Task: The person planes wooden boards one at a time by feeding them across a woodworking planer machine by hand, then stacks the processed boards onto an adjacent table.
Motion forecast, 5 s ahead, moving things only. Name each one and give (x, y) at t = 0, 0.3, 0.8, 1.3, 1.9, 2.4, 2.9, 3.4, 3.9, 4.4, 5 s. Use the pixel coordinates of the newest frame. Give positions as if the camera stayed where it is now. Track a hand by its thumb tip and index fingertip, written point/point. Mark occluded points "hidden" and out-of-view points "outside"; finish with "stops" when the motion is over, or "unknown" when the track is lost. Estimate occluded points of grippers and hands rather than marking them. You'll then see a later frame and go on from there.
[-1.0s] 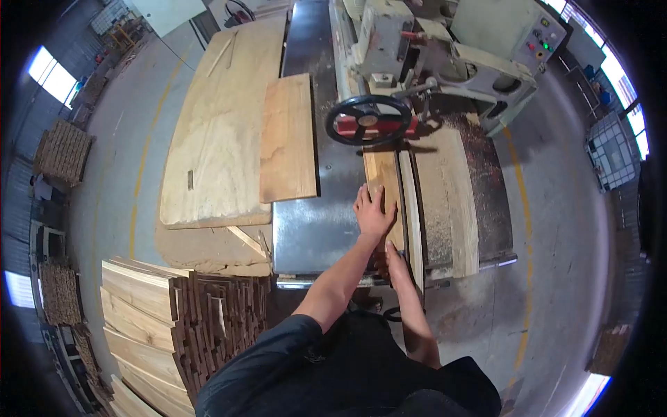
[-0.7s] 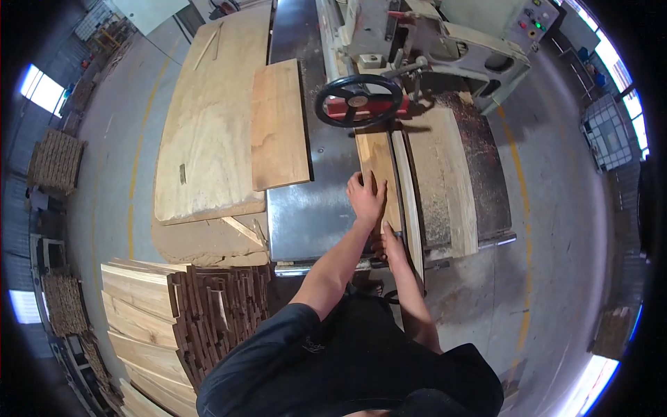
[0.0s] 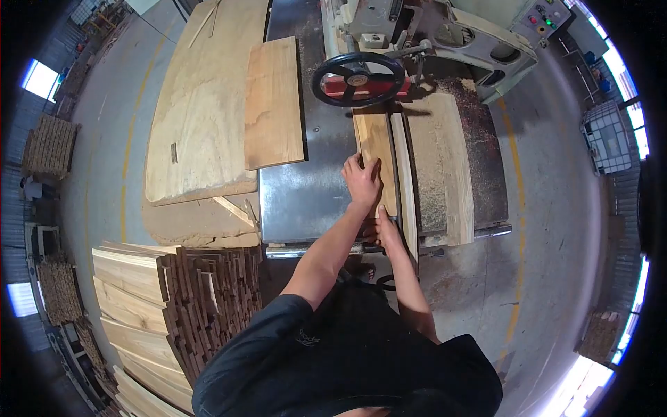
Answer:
narrow wooden board: (376, 161) (376, 160) (376, 160) (377, 161) (376, 161) (377, 164) (376, 162) (372, 135) (369, 117) hidden hidden
wide wooden board: (273, 102) (273, 102) (273, 102) (273, 102) (273, 102) (273, 102) (273, 102) (273, 102) (278, 111) (304, 197) (285, 239)
left hand: (376, 169)/(375, 158) (383, 175)/(384, 171) (379, 169)/(376, 151) (381, 165)/(373, 150) (383, 167)/(371, 151) (368, 164)/(357, 151) (380, 181)/(369, 165) (365, 146)/(360, 137) (279, 134)/(258, 131) (306, 255)/(277, 246) (319, 270)/(348, 272)
right hand: (383, 206)/(365, 224) (381, 206)/(365, 224) (383, 205)/(369, 218) (382, 207)/(371, 222) (380, 207)/(376, 212) (381, 205)/(365, 222) (387, 210)/(377, 219) (382, 164)/(368, 178) (372, 127)/(361, 138) (349, 263)/(358, 260) (340, 330)/(334, 315)

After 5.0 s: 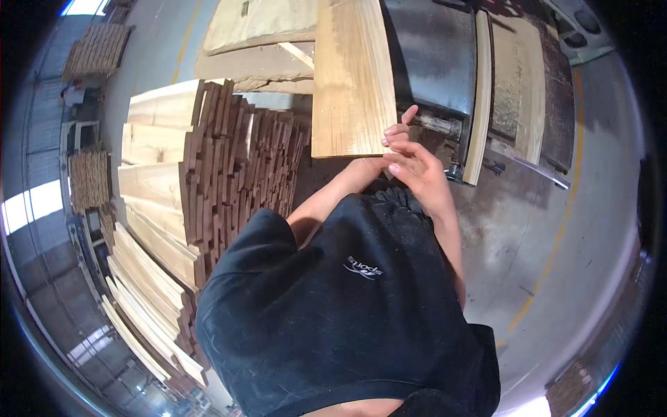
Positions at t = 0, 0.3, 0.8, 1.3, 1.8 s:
wide wooden board: (352, 65) (358, 71) (387, 77) (391, 77) (422, 89)
left hand: (382, 110)/(415, 113) (378, 125)/(412, 126) (356, 128)/(350, 117) (377, 145)/(362, 124) (392, 176)/(383, 123)
right hand: (392, 171)/(390, 148) (403, 173)/(400, 152) (412, 155)/(418, 139) (427, 160)/(434, 147) (429, 178)/(424, 176)

